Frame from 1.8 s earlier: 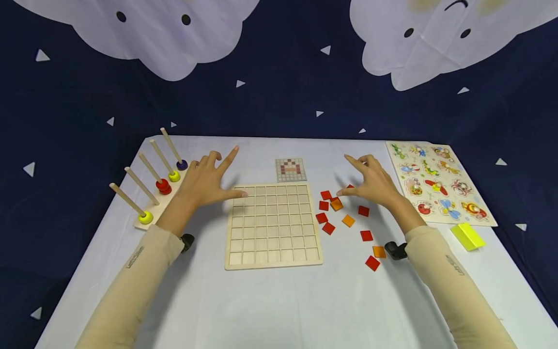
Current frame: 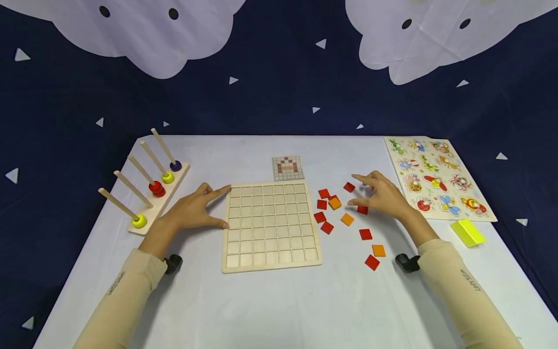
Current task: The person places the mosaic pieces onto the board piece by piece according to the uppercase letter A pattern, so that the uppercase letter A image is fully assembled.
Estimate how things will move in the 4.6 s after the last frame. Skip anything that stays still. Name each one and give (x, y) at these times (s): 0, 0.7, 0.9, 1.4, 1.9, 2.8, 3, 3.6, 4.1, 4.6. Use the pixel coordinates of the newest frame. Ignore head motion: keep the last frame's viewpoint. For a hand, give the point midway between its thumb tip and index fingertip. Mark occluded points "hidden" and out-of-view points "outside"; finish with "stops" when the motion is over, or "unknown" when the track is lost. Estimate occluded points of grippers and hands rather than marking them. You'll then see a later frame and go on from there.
red square mosaic tile: (349, 187) (349, 187) (349, 187) (349, 187) (348, 186) (325, 185) (319, 184) (297, 184) (281, 186) (271, 188)
right hand: (352, 190) (353, 188) (353, 187) (352, 189) (353, 190) (330, 188) (322, 187) (300, 187) (284, 189) (274, 189)

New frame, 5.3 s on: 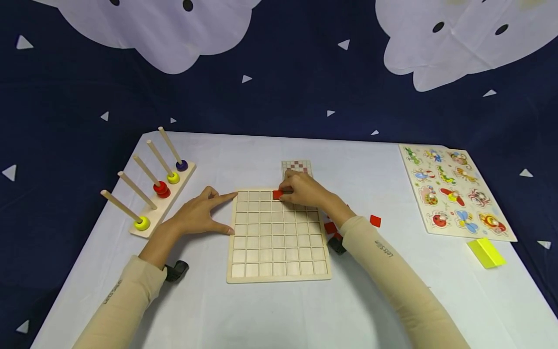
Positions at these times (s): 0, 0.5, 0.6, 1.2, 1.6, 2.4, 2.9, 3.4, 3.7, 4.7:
red square mosaic tile: hidden hidden hidden hidden hidden (334, 201) (333, 201) (327, 198) (320, 196) (283, 200)
right hand: (279, 196) (279, 198) (279, 198) (283, 196) (311, 192) (336, 203) (334, 204) (329, 201) (322, 199) (285, 202)

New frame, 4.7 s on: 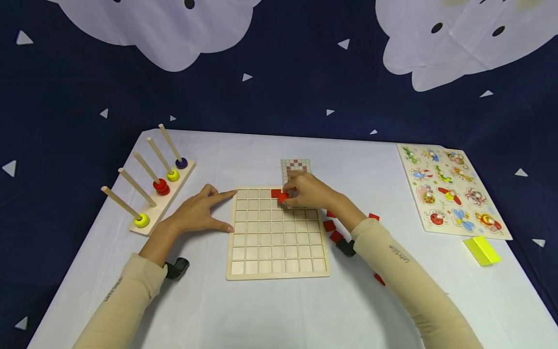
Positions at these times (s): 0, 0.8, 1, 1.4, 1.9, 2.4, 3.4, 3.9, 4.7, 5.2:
red square mosaic tile: (282, 198) (267, 203) stops
red square mosaic tile: hidden hidden hidden hidden hidden hidden (343, 207) (343, 207) (347, 207) (354, 202)
right hand: (284, 200) (268, 206) (267, 206) (265, 206) (265, 206) (298, 198) (351, 204) (351, 208) (352, 211) (359, 205)

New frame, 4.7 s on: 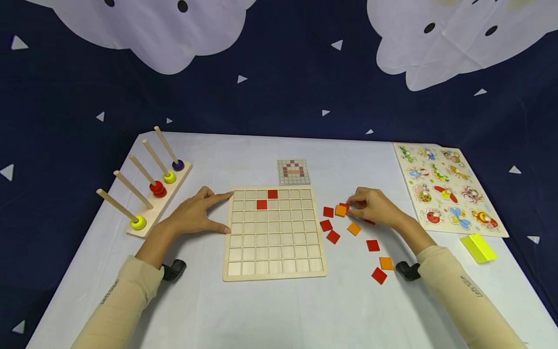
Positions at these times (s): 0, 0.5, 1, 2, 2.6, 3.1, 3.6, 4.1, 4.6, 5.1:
red square mosaic tile: (344, 207) (350, 202) (338, 200) (296, 203) (272, 207) (256, 214) (250, 214) stops
right hand: (348, 210) (355, 205) (342, 203) (300, 206) (275, 208) (261, 216) (254, 217) (253, 219) (254, 217) (289, 206)

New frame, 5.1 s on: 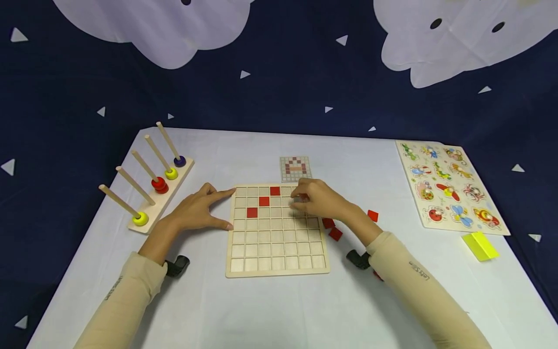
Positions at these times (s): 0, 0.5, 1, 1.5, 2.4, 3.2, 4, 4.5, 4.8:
red square mosaic tile: (330, 209) (330, 208) (330, 208) (330, 208) (302, 207) (274, 213) (256, 222) (253, 224) (252, 224)
right hand: (292, 204) (323, 208) (333, 212) (332, 212) (304, 210) (276, 216) (257, 225) stops

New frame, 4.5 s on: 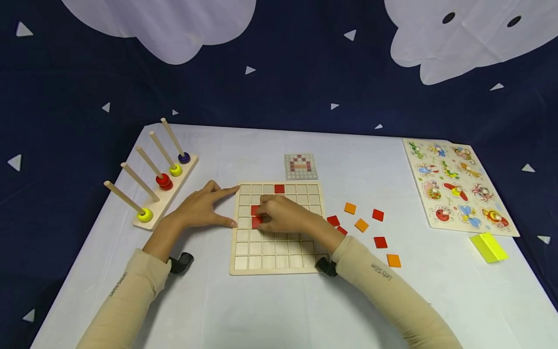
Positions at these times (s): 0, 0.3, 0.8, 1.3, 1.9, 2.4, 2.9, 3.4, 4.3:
red square mosaic tile: (333, 221) (333, 221) (333, 221) (333, 221) (333, 221) (333, 221) (333, 221) (333, 222) (308, 220)
right hand: (260, 226) (258, 224) (258, 225) (259, 222) (303, 214) (331, 220) (335, 223) (335, 226) (312, 223)

